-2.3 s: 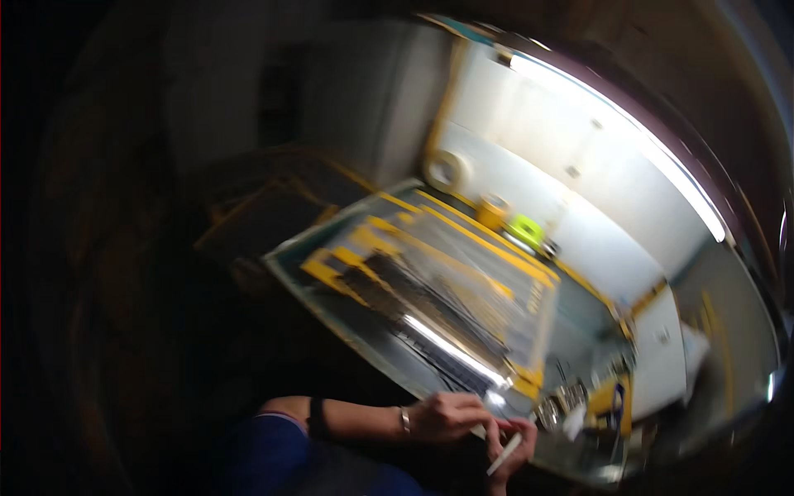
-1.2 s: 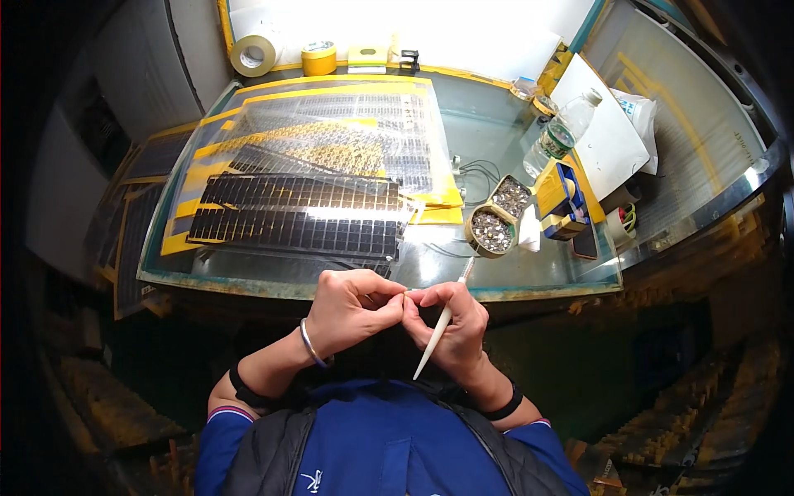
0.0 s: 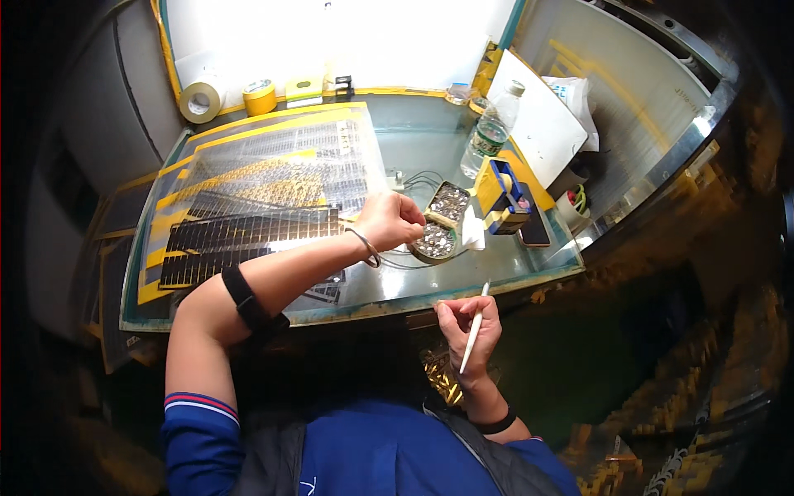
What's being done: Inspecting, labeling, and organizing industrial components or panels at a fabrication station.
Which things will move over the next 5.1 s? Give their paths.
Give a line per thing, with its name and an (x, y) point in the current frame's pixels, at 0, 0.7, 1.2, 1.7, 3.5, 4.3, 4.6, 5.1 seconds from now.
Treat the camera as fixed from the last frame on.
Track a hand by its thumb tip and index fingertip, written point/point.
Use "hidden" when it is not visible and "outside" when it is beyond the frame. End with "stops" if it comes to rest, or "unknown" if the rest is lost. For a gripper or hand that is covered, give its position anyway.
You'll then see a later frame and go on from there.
white craft knife: (474, 330) (556, 330) (544, 318) (412, 344) (390, 343) (381, 319) (380, 318) (400, 324)
stack of black grid panels: (254, 236) (254, 236) (254, 236) (256, 267) (257, 267) (261, 260) stops
left hand: (418, 228)/(418, 224) (426, 263)/(410, 257) (378, 269)/(382, 253) (338, 339)/(328, 304) (343, 334)/(332, 309) (343, 315)/(339, 310) (336, 298)/(333, 297) (338, 291)/(343, 295)
right hand: (441, 306)/(462, 308) (552, 306)/(557, 317) (546, 297)/(548, 298) (377, 332)/(367, 318) (359, 319)/(358, 317) (356, 304)/(353, 296) (356, 304)/(355, 297) (355, 300)/(359, 286)

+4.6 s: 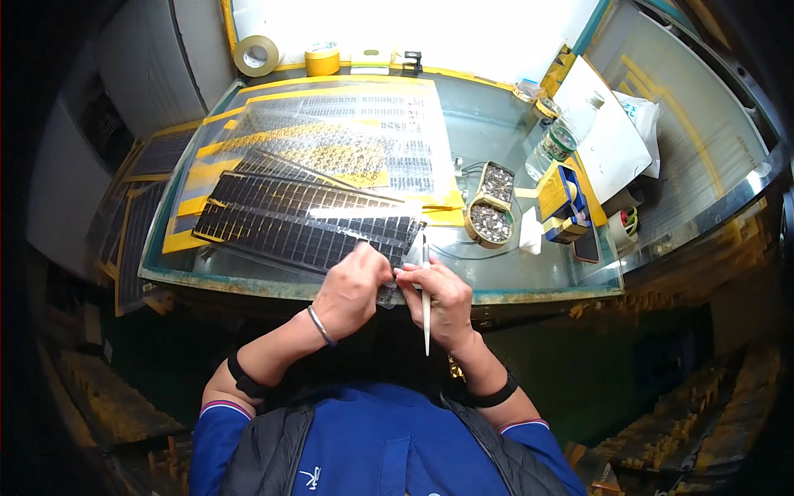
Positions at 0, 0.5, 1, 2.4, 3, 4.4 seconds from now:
white craft knife: (426, 301) (454, 314) (459, 309) (447, 323) (472, 311) (581, 335)
left hand: (384, 274)/(381, 272) (394, 268)/(397, 273) (397, 278)/(398, 266) (404, 291)/(406, 287) (389, 280)/(402, 287) (349, 287)/(359, 297)
right hand: (404, 282)/(404, 276) (410, 281)/(418, 267) (413, 280)/(432, 266) (408, 293)/(431, 299) (424, 288)/(453, 286) (586, 309)/(590, 308)

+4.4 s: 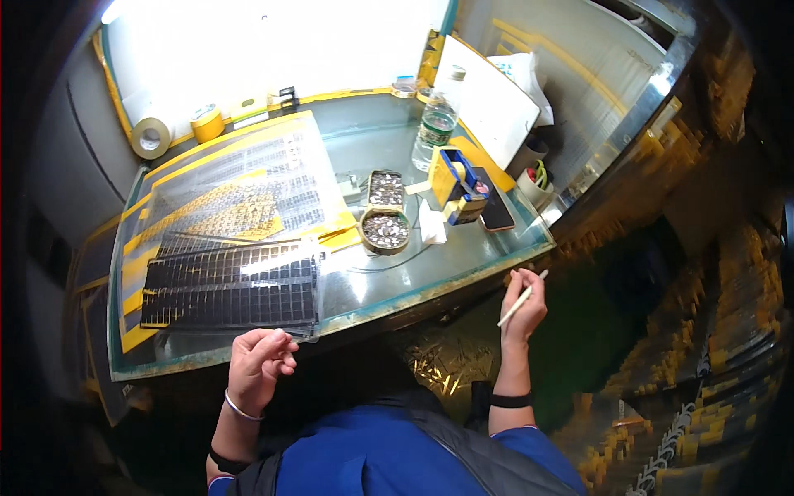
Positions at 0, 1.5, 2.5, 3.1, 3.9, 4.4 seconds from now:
white craft knife: (520, 301) (349, 247) stops
folded white tissue: (432, 224) (379, 309) (492, 116) (459, 83) (526, 66) (461, 71)
clear plastic bottle with green label: (437, 124) (437, 124) (437, 124) (439, 125) (464, 86) (435, 121)
left hand: (275, 333)/(287, 339) (318, 337)/(324, 329) (284, 340)/(292, 328) (273, 360)/(277, 351) (279, 357)/(285, 348) (282, 353)/(288, 344)
right hand: (518, 274)/(522, 272) (390, 299)/(379, 293) (481, 119)/(484, 103) (448, 85)/(460, 73) (512, 58)/(528, 57) (450, 73)/(456, 68)

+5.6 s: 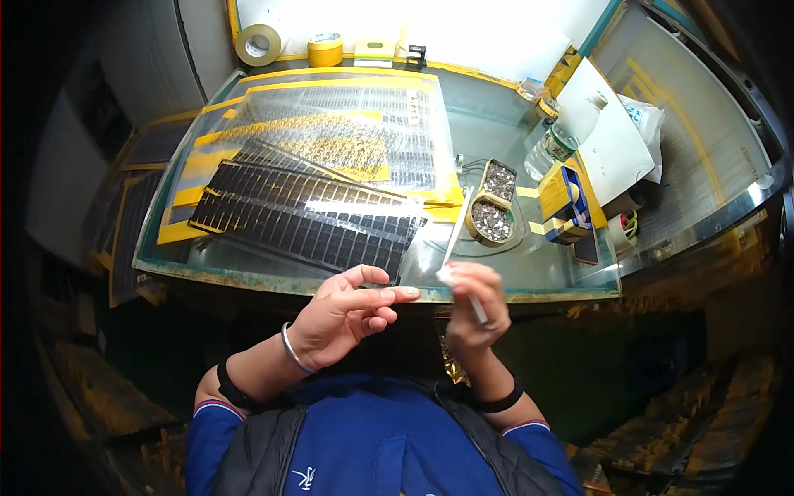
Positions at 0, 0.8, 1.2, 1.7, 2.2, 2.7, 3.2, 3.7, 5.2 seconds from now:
white craft knife: (458, 226) (458, 226) (458, 226) (458, 226) (476, 284) (421, 289) (449, 282) (455, 312) (455, 304)
stack of black grid panels: (306, 213) (306, 213) (306, 213) (306, 213) (299, 218) (281, 261) (367, 188) (361, 187) (370, 187)
folded white tissue: (457, 285) (531, 246) stops
left hand: (385, 292)/(383, 277) (494, 214)/(481, 208) (491, 204)/(485, 208) (448, 255)/(425, 256) (362, 308)/(382, 294) (367, 355)/(383, 341) (299, 271)/(319, 259) (384, 299)/(383, 266) (393, 302)/(388, 287)
right hand: (454, 283)/(456, 278) (513, 245)/(537, 230) (521, 246)/(537, 234) (487, 254)/(499, 233) (460, 248)/(453, 252) (389, 264)/(397, 261) (431, 255)/(438, 236) (431, 287)/(428, 276) (432, 270)/(440, 266)

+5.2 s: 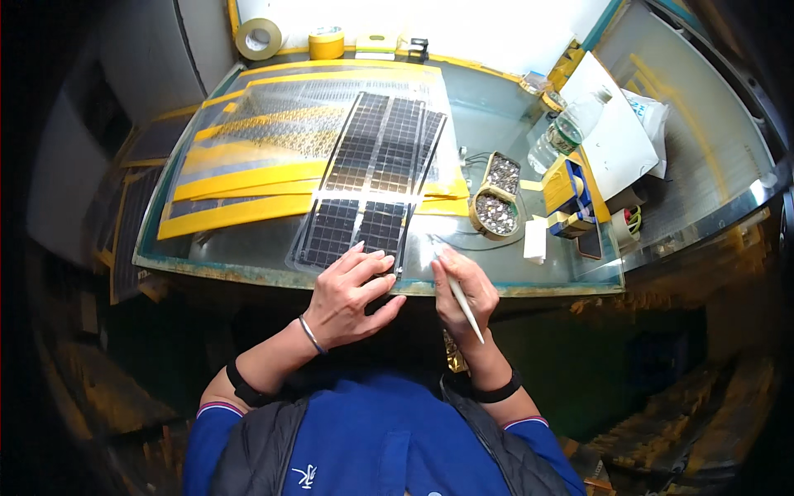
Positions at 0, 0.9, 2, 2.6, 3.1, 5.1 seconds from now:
white craft knife: (460, 298) (450, 297) (496, 312) (491, 322) (483, 326) (599, 342)
left hand: (397, 295)/(392, 280) (383, 238)/(382, 241) (408, 264)/(411, 256) (412, 276)/(415, 262) (411, 278)/(414, 271) (408, 258)/(419, 249)
right hand: (436, 263)/(445, 259) (398, 270)/(411, 250) (424, 270)/(448, 245) (421, 277)/(449, 266) (415, 281)/(449, 289) (589, 315)/(591, 330)

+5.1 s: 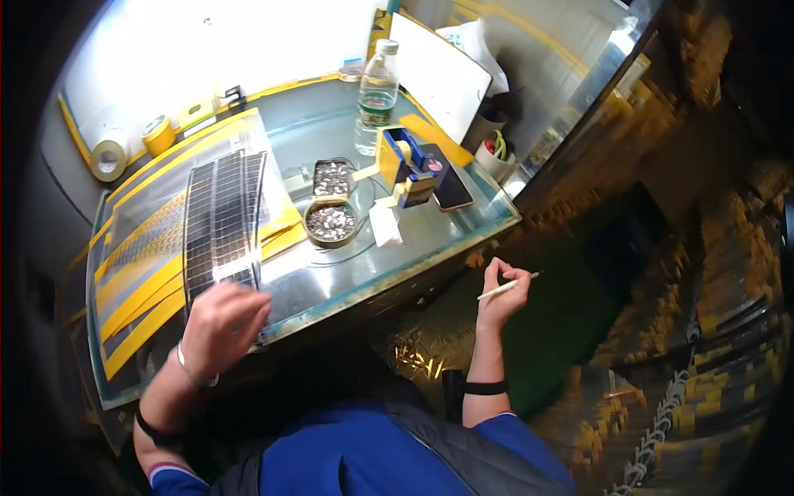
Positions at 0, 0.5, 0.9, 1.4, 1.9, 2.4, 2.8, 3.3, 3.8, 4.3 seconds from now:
white craft knife: (504, 288) (488, 286) (340, 348) (327, 347) (321, 360) (326, 327) (314, 336) (315, 329) (306, 323) (309, 323)
stack of black grid panels: (223, 229) (220, 257) (209, 256) (199, 250) stops
left hand: (263, 308)/(266, 296) (247, 360)/(239, 336) (271, 349)/(257, 328) unknown
right hand: (494, 261)/(504, 274) (483, 258)/(485, 255) (301, 341)/(290, 327) (301, 341)/(291, 335) (297, 346)/(284, 339) (292, 307)/(290, 295) (277, 311)/(266, 302) (284, 319)/(281, 304) (256, 315)/(255, 287) (257, 316)/(260, 286)

